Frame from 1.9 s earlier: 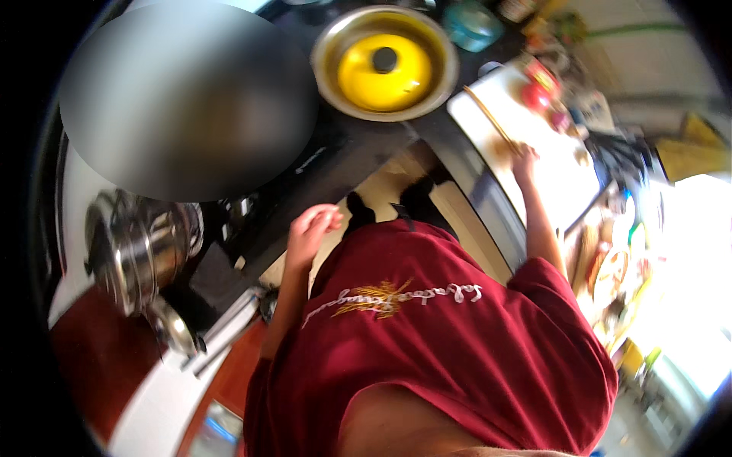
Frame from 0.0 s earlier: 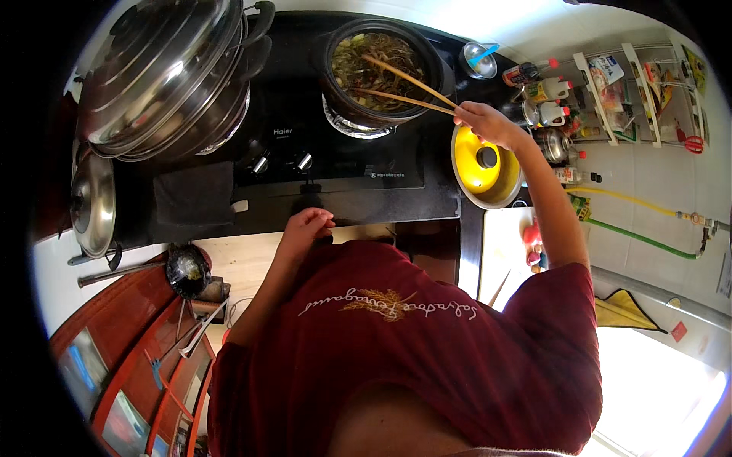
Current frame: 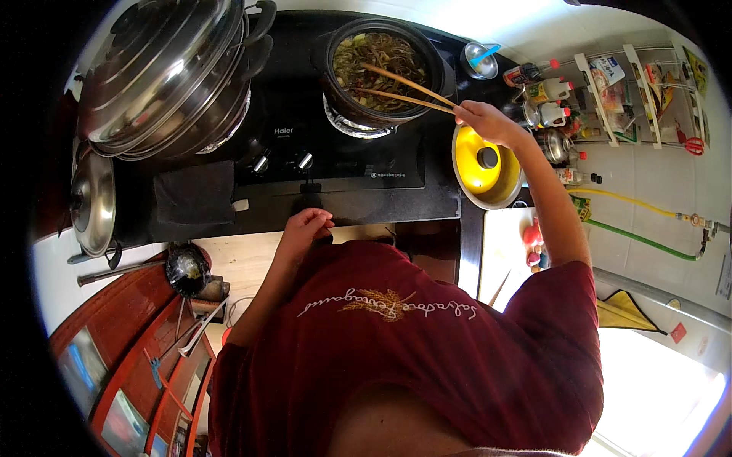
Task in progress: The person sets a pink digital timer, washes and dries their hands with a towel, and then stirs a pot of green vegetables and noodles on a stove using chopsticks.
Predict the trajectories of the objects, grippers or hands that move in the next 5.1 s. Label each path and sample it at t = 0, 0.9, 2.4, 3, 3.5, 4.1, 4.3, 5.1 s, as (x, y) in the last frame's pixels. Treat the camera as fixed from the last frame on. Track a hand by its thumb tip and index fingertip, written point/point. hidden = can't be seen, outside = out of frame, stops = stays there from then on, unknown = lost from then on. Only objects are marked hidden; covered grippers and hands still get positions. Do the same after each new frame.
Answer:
pair of wooden chopsticks: (409, 91) (420, 92) (456, 94) (494, 221) (501, 263) (494, 258) (499, 271) (499, 271)
left hand: (326, 214)/(331, 216) (334, 218)/(339, 220) (345, 219)/(350, 223) (368, 223)/(370, 228) (395, 229)/(395, 233) (384, 223)/(385, 227) (382, 219)/(384, 224) (369, 222)/(371, 227)
right hand: (458, 109)/(461, 121) (466, 110)/(463, 107) (486, 129)/(475, 136) (495, 253)/(491, 249) (487, 285)/(484, 285) (475, 271)/(482, 270) (456, 252)/(452, 260) (399, 253)/(401, 258)

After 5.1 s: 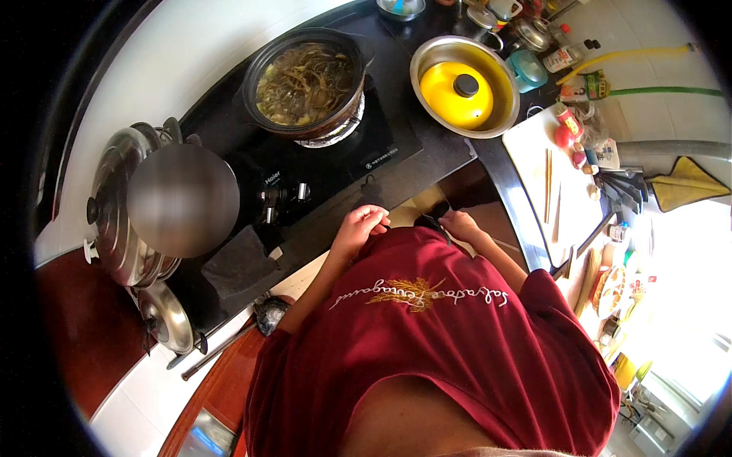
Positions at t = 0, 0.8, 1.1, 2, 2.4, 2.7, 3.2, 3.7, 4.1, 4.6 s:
yellow pot lid with black knob: (456, 95) (453, 94) (463, 80) (297, 83) stops
left hand: (380, 214)/(386, 216) (357, 241)/(363, 241) (352, 238)/(358, 237) (336, 249)/(344, 247) (345, 239)/(353, 238) (349, 242)/(355, 241) (365, 225)/(371, 226) (333, 247)/(340, 244) (342, 236)/(349, 235) (346, 238)/(353, 236)
right hand: (439, 220)/(445, 223) (452, 89)/(464, 71) (472, 64)/(481, 56) (287, 72)/(287, 43) (281, 78)/(283, 39) (373, 18)/(381, 6) (273, 69)/(311, 46) (303, 72)/(296, 53) (289, 76)/(291, 36) (291, 76)/(300, 42)

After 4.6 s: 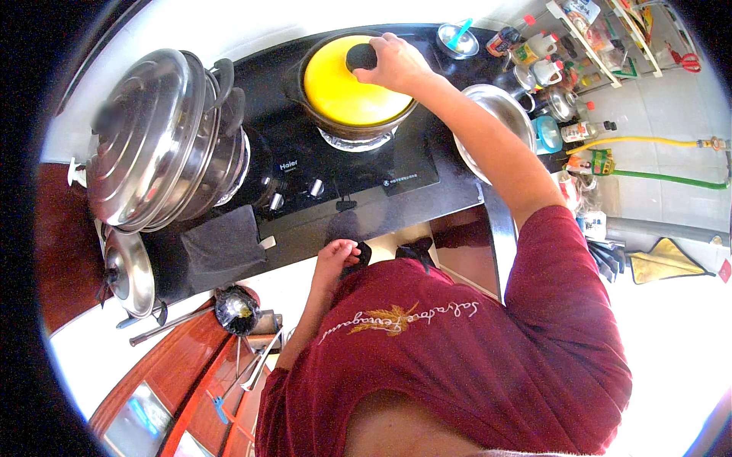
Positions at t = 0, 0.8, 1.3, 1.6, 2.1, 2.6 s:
left hand: (349, 245)/(355, 245) (362, 238)/(367, 241) (423, 240)/(422, 244) (427, 248)/(426, 252) (444, 149)/(427, 151) (449, 144)/(447, 147)
right hand: (357, 71)/(376, 43) (421, 245)/(425, 239) (417, 260)/(422, 256) (414, 271)/(419, 266) (456, 278)/(457, 276) (468, 297)/(469, 299)

